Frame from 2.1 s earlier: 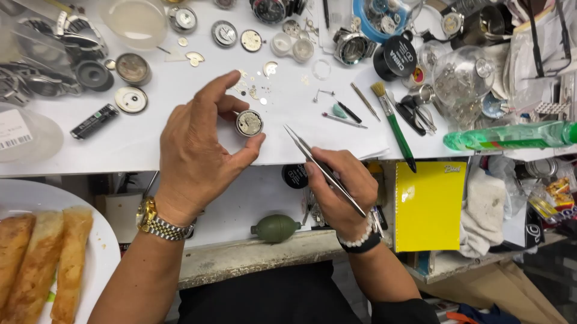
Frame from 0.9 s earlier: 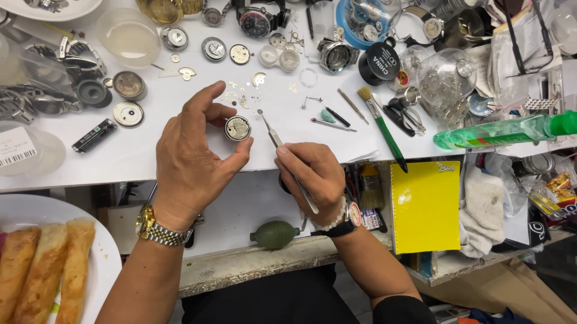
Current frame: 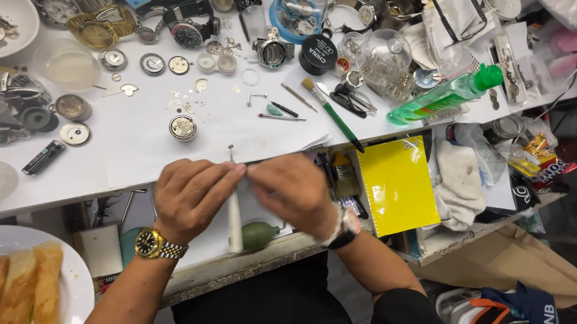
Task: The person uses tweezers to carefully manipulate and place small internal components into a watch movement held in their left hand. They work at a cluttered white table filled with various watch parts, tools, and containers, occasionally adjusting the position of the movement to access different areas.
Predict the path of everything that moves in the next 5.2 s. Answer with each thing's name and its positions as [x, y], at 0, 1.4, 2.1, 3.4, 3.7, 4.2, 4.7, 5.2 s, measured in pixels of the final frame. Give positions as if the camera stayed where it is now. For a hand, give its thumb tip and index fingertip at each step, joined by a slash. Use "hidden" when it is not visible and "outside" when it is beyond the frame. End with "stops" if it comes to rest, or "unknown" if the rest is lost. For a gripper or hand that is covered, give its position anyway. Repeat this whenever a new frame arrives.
metal tweezers: [234, 205] [193, 202] [198, 203] [197, 206] [176, 185] [176, 189] stops
tiny watch gear: [231, 147] [215, 148] [218, 148] hidden hidden [202, 142] stops
green putty lump: [273, 110] [227, 141] [229, 148] hidden [245, 125] [224, 136] [225, 133] [226, 130]
left hand: [236, 173]/[243, 168] [210, 178]/[213, 177] [212, 179]/[215, 177] [213, 179]/[214, 179] [200, 161]/[193, 157] [195, 164]/[193, 159] stops
right hand: [251, 177]/[247, 172] [227, 140]/[218, 137] [225, 143]/[224, 142] [220, 149]/[218, 147] [244, 125]/[237, 119] [225, 135]/[214, 129] [215, 131]/[203, 130] [224, 127]/[214, 123]

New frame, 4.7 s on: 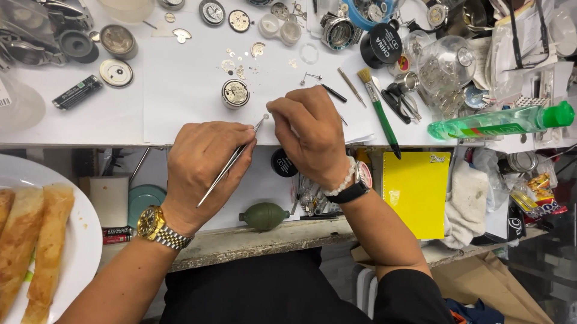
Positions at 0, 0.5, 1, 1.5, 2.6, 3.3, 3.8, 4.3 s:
metal tweezers: [230, 164] [231, 164] [244, 187] [320, 177] [300, 159] [288, 152] [287, 153] [283, 157]
tiny watch gear: [266, 116] [267, 117] [272, 118] [272, 118] [259, 104] [242, 102] hidden hidden
green putty lump: [278, 110] [279, 106] [306, 102] stops
left hand: [256, 138]/[253, 135] [256, 142]/[253, 135] [275, 178]/[273, 167] [258, 110]/[228, 62] [240, 111]/[223, 58] [241, 113]/[225, 59] [245, 114]/[224, 60] [248, 117]/[221, 59]
right hand: [279, 108]/[269, 104] [289, 105]/[280, 99] [305, 156]/[310, 117] [301, 167]/[311, 154] [283, 152]/[291, 138] [270, 146]/[277, 129] [269, 144]/[273, 129] [265, 147]/[270, 131]

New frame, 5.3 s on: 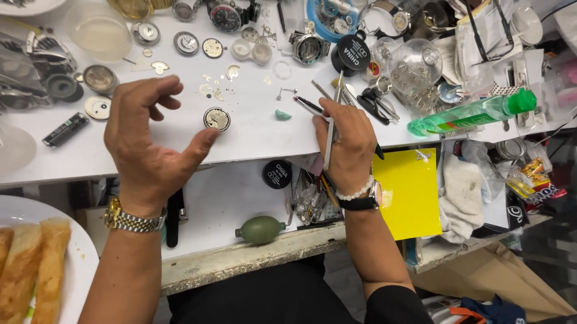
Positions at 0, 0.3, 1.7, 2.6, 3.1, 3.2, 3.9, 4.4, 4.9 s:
metal tweezers: [333, 124] [323, 128] [279, 142] [277, 146] [278, 146] [277, 146] [278, 146] [276, 148] [273, 151]
small purple-capped screwdriver: [311, 111] hidden [196, 126] stops
left hand: [215, 129]/[173, 85] [202, 151]/[183, 139] [198, 113]/[189, 104] stops
right hand: [319, 116]/[324, 104] [323, 121]/[321, 111] [251, 138]/[254, 124] [250, 137]/[252, 129] [250, 137]/[252, 128] [250, 138]/[251, 129] [250, 137]/[252, 129] [251, 140]/[254, 129] [247, 141]/[250, 132]

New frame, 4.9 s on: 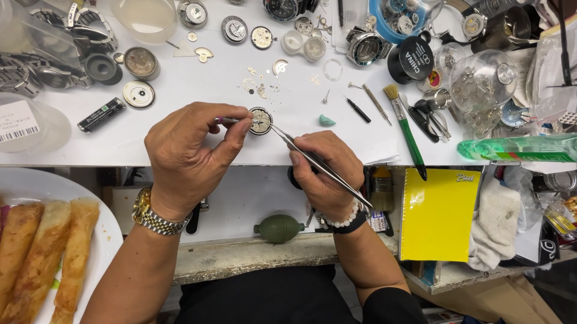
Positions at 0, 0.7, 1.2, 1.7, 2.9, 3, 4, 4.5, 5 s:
metal tweezers: [321, 167] [322, 166] [320, 167] [322, 167] [321, 167] [321, 168] [325, 169] [336, 178] [349, 189]

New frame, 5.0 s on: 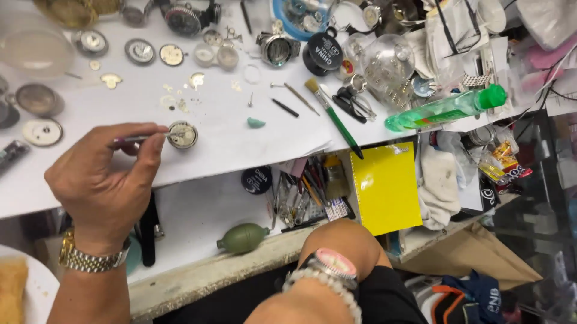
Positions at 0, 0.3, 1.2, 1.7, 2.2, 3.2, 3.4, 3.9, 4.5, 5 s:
metal tweezers: [271, 179] [277, 184] [249, 166] [249, 167] [251, 169] [247, 171] [246, 172] [242, 172] [240, 175] [238, 175]
right hand: outside/[243, 293] [259, 179]/[251, 159] [221, 155]/[221, 144] [221, 158]/[221, 147] [223, 158]/[222, 148] [221, 161]/[219, 150] [219, 161]/[219, 150] [219, 161]/[215, 152] stops

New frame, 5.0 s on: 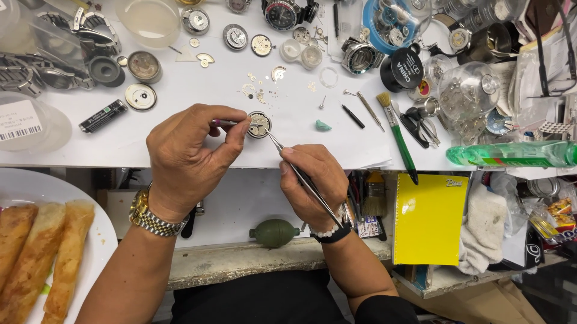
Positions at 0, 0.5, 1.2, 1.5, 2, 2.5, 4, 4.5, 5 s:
metal tweezers: [304, 178] [305, 174] [303, 175] [303, 175] [302, 175] [317, 168] [300, 142] [296, 137] [319, 169]
left hand: [247, 119]/[241, 118] [246, 120]/[238, 112] [247, 120]/[240, 113] [248, 120]/[241, 113] [246, 119]/[239, 114] stops
right hand: [286, 163]/[286, 153] [288, 161]/[288, 150] [288, 161]/[286, 150] [288, 161]/[286, 150] [288, 162]/[286, 151] [301, 159]/[309, 143] [287, 135]/[294, 118] [281, 127]/[285, 115] [306, 158]/[310, 148]

